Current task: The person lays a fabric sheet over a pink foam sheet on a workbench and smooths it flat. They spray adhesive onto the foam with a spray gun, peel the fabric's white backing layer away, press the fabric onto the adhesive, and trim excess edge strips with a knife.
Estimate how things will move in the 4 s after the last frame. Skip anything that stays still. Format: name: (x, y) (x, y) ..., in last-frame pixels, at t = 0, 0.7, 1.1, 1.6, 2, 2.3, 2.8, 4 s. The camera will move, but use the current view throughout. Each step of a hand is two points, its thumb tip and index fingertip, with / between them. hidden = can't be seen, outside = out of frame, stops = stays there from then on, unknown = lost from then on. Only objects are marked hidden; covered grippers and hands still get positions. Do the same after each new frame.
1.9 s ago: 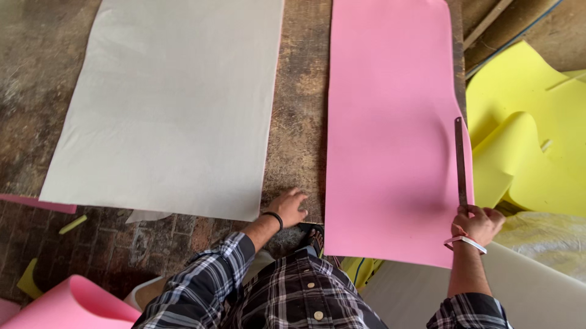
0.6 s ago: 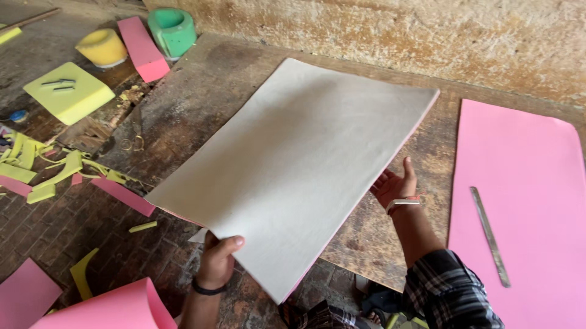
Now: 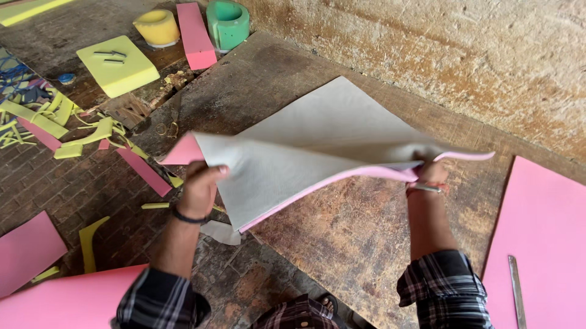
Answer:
dark grey fabric sheet with white backing: (307, 151) (348, 178) (336, 190) (340, 194) (357, 196) (397, 214) (393, 205) hidden
rectangular pink foam sheet: (339, 177) (294, 256) (279, 263) (281, 153) stops
left hand: (223, 166)/(221, 178) (218, 146)/(223, 153) (217, 163)/(213, 167) (230, 171)/(229, 168) (368, 229)/(367, 222) (420, 262)/(419, 259) (287, 207)/(288, 208) (147, 186)/(155, 186)
right hand: (432, 141)/(433, 145) (367, 276)/(372, 279) (312, 265)/(311, 269) (315, 273)/(311, 276) (396, 264)/(393, 261) (466, 301)/(455, 295) (357, 225)/(358, 223) (189, 178)/(195, 185)

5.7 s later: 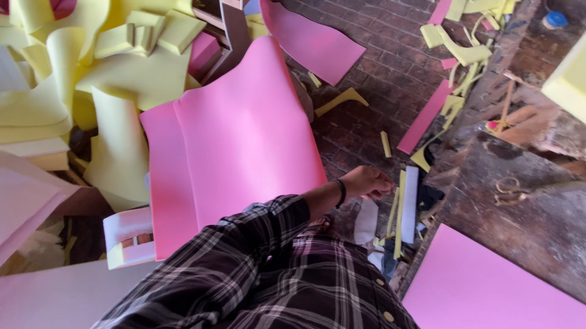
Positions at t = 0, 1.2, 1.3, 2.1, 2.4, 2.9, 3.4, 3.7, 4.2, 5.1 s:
left hand: (389, 186)/(392, 185) (413, 209)/(417, 212) (411, 208)/(414, 213) (403, 188)/(411, 195) (407, 195)/(413, 207) (411, 205)/(415, 218) (446, 264)/(447, 275) (485, 296)/(461, 309) outside outside

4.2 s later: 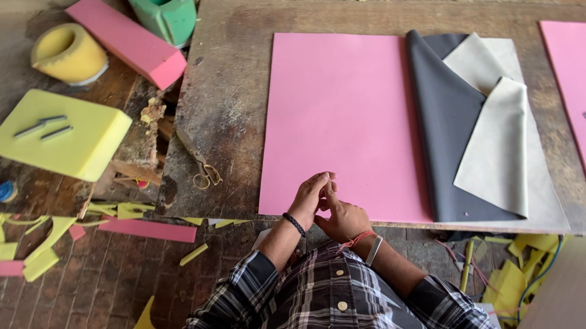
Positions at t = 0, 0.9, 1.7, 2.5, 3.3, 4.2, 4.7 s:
left hand: (324, 174)/(333, 180) (311, 179)/(320, 186) (256, 192)/(263, 184) (185, 270)/(199, 257) (181, 239)/(202, 238) (188, 256)/(188, 244) outside
right hand: (316, 217)/(327, 177) (308, 224)/(315, 182) (273, 229)/(257, 190) (238, 284)/(198, 268) (230, 264)/(198, 245) (194, 255)/(191, 260) (191, 309)/(191, 310)

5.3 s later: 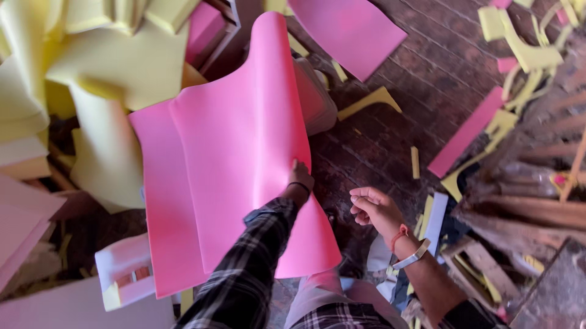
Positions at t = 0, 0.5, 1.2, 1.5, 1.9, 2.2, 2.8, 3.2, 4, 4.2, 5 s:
large folded pink foam sheet: (238, 169) (158, 158) (35, 162) (61, 119) (83, 83) (133, 110) (133, 110) (133, 110) (133, 110) (133, 110) hidden
left hand: (308, 182)/(305, 178) (159, 209)/(166, 202) outside unknown
right hand: (356, 200)/(351, 196) (281, 183)/(279, 183) (192, 197)/(198, 185) (135, 192)/(146, 174) (187, 188)/(193, 183) (183, 189)/(187, 184) (266, 207)/(269, 200) (358, 211)/(357, 203) (475, 212)/(470, 204) (500, 167)/(493, 162) (527, 170)/(519, 165)

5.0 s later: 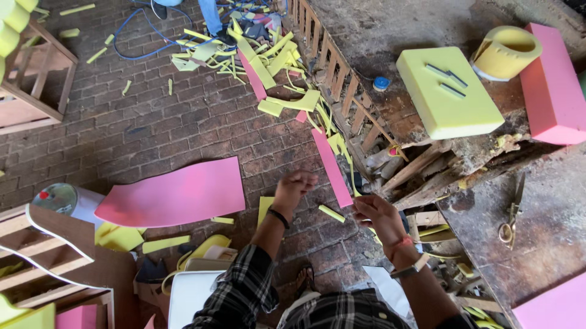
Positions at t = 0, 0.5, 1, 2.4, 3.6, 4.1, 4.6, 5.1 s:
metal spray gun: hidden hidden (170, 5) (564, 305) outside outside outside outside
blue air hose: (124, 50) (124, 50) (124, 50) (294, 216) outside outside outside outside
left hand: (304, 180)/(312, 175) (274, 148)/(272, 138) (207, 89)/(153, 72) outside/(545, 278) outside outside outside outside
right hand: (360, 203)/(355, 200) (354, 207)/(350, 204) (348, 199)/(344, 198) (469, 300)/(517, 315) outside outside outside outside

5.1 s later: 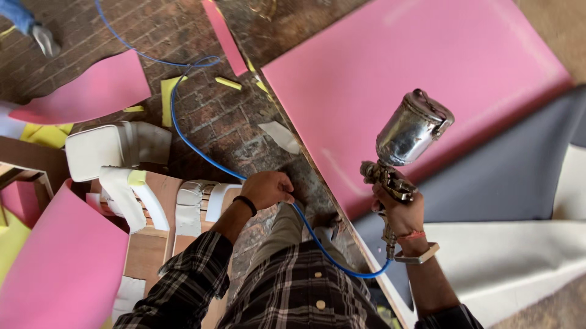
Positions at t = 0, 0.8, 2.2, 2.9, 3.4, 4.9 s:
metal spray gun: (398, 160) (500, 121) (584, 161) (473, 182) (428, 121) outside
blue air hose: (291, 201) (305, 170) (342, 178) (336, 197) (296, 179) (193, 41)
left hand: (294, 200)/(288, 192) (310, 173)/(306, 165) (344, 177)/(339, 169) (336, 197)/(334, 182) (297, 178)/(292, 165) (194, 48)/(191, 46)
right hand: (376, 187)/(378, 169) (455, 147)/(469, 131) (520, 176)/(530, 166) (445, 205)/(450, 191) (399, 148)/(408, 132) outside

